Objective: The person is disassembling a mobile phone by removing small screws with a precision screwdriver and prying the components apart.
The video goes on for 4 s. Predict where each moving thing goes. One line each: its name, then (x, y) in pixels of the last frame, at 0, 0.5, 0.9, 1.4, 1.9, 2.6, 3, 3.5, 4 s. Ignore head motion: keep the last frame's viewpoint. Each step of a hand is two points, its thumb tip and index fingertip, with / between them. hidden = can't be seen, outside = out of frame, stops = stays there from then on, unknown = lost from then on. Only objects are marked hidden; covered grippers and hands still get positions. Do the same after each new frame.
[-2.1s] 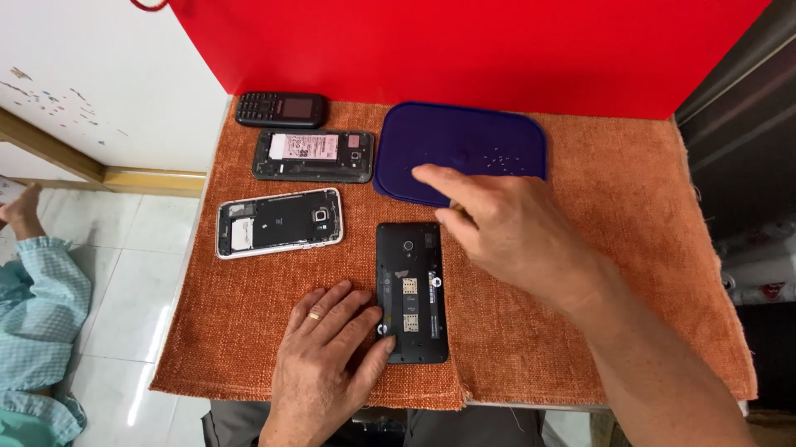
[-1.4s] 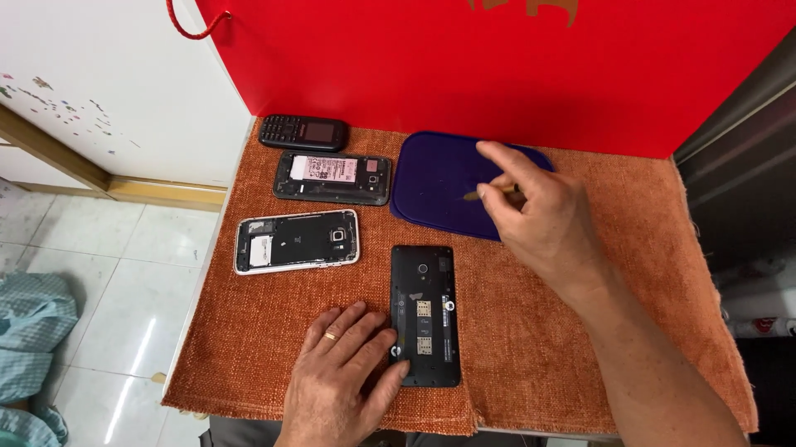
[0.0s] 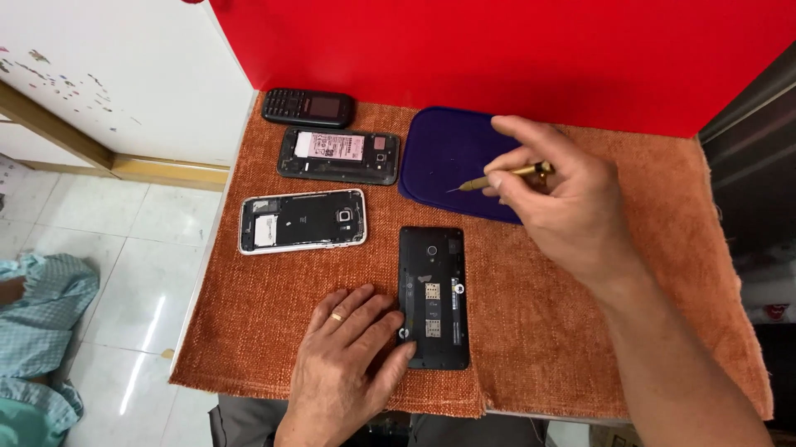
gold precision screwdriver: (504, 178) (515, 223) (517, 226) (528, 279) (518, 340) (546, 337) (560, 344) (550, 363) (545, 369)
left hand: (413, 350)/(401, 322) (413, 349)/(401, 321) (414, 348)/(402, 320) (387, 324)/(383, 303) (389, 341)/(386, 305) (394, 331)/(389, 304) stops
right hand: (497, 171)/(496, 120) (516, 226)/(518, 174) (517, 229)/(520, 175) (534, 282)/(526, 220) (528, 351)/(528, 292) (558, 347)/(565, 306) (570, 349)/(578, 314) (553, 370)/(557, 339) (547, 378)/(551, 346)

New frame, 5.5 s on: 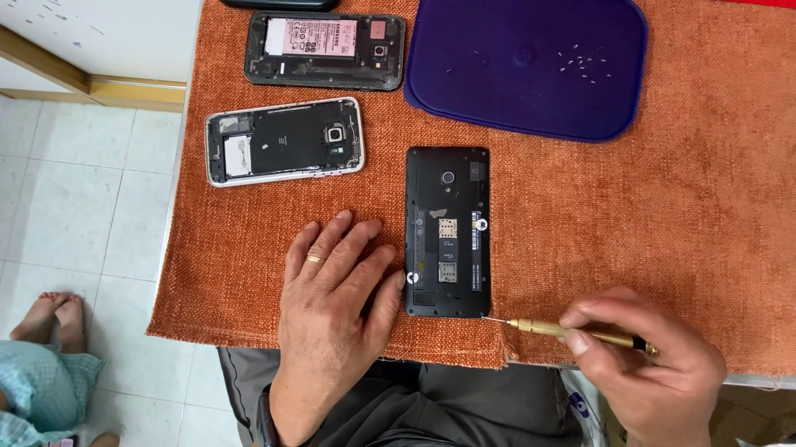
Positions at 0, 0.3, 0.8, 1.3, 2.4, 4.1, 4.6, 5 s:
left hand: (401, 280)/(392, 252) (402, 280)/(394, 252) (401, 281)/(393, 254) (400, 284)/(392, 256) (402, 278)/(395, 255) (424, 277)/(424, 279) (386, 285)/(386, 254) (379, 285)/(377, 257)
right hand: (571, 341)/(581, 308) (572, 340)/(577, 306) (573, 337)/(579, 307) (560, 355)/(557, 324) unknown

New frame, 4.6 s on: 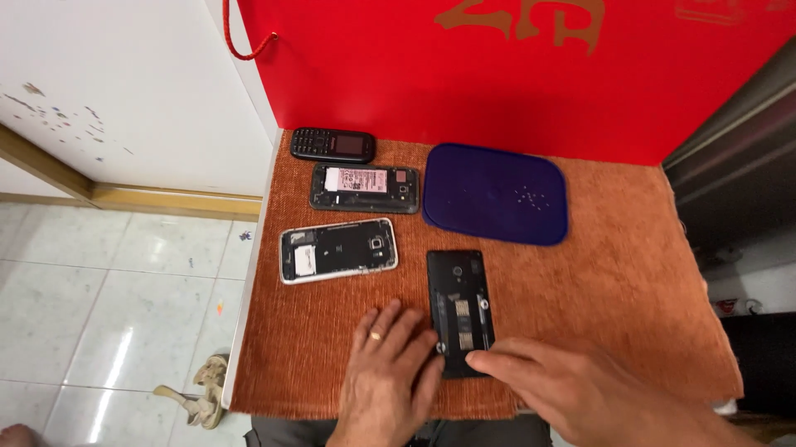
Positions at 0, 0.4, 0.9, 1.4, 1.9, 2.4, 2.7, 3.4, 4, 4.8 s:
left hand: (437, 362)/(433, 338) (432, 363)/(427, 341) (452, 397)/(432, 343) (447, 397)/(432, 341) (445, 405)/(439, 341) stops
right hand: (517, 393)/(477, 362) (514, 371)/(488, 341) (527, 377)/(475, 343) (523, 393)/(471, 366) (518, 374)/(493, 345) (530, 392)/(478, 347) (526, 393)/(476, 345) (528, 418)/(477, 384) (526, 412)/(487, 373) (531, 414)/(483, 379)

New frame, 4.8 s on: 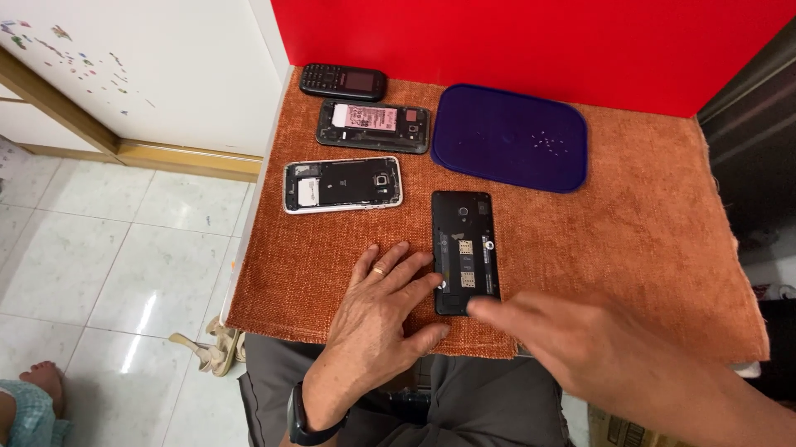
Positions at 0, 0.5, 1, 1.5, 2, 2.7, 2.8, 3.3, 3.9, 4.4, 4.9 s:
left hand: (439, 335)/(437, 281) (440, 335)/(439, 282) (446, 332)/(430, 260) (445, 328)/(439, 273) stops
right hand: (528, 343)/(480, 305) (522, 321)/(499, 281) (531, 349)/(497, 303) (521, 320)/(505, 272) (529, 341)/(485, 301) (530, 324)/(517, 325) (517, 322)/(549, 328) (535, 349)/(490, 316) (517, 333)/(494, 303) (527, 347)/(494, 313) (521, 322)/(505, 275)

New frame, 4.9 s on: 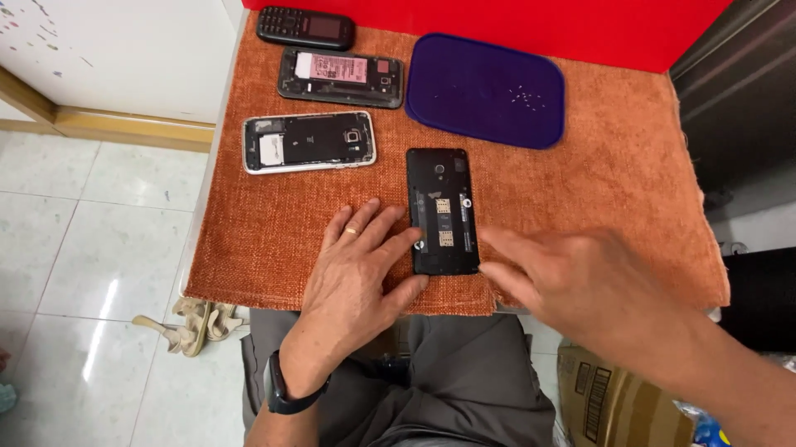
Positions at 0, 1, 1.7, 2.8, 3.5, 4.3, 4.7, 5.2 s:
gold precision screwdriver: hidden hidden hidden hidden (507, 275) (522, 253) (529, 250) (513, 267)
right hand: (498, 275)/(482, 228) (531, 288)/(503, 288) (504, 285)/(488, 271) (462, 261)/(454, 253) (492, 287)/(458, 228) (496, 270)/(483, 206) (496, 261)/(490, 204) (500, 281)/(476, 224)

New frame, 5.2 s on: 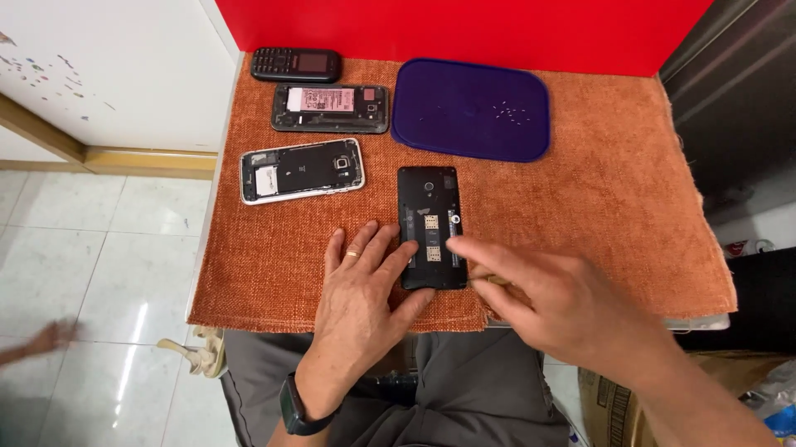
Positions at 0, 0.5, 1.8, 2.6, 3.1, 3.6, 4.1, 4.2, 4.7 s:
gold precision screwdriver: (495, 279) (495, 277) hidden hidden hidden hidden (454, 61) (445, 58) (429, 58)
left hand: (429, 296)/(412, 246) (417, 286)/(413, 252) (381, 268)/(374, 238) (394, 280)/(381, 254) (381, 277)/(385, 268) (397, 286)/(385, 263) stops
right hand: (485, 294)/(456, 240) (477, 289)/(455, 228) (466, 288)/(444, 269) (491, 271)/(491, 262) unknown

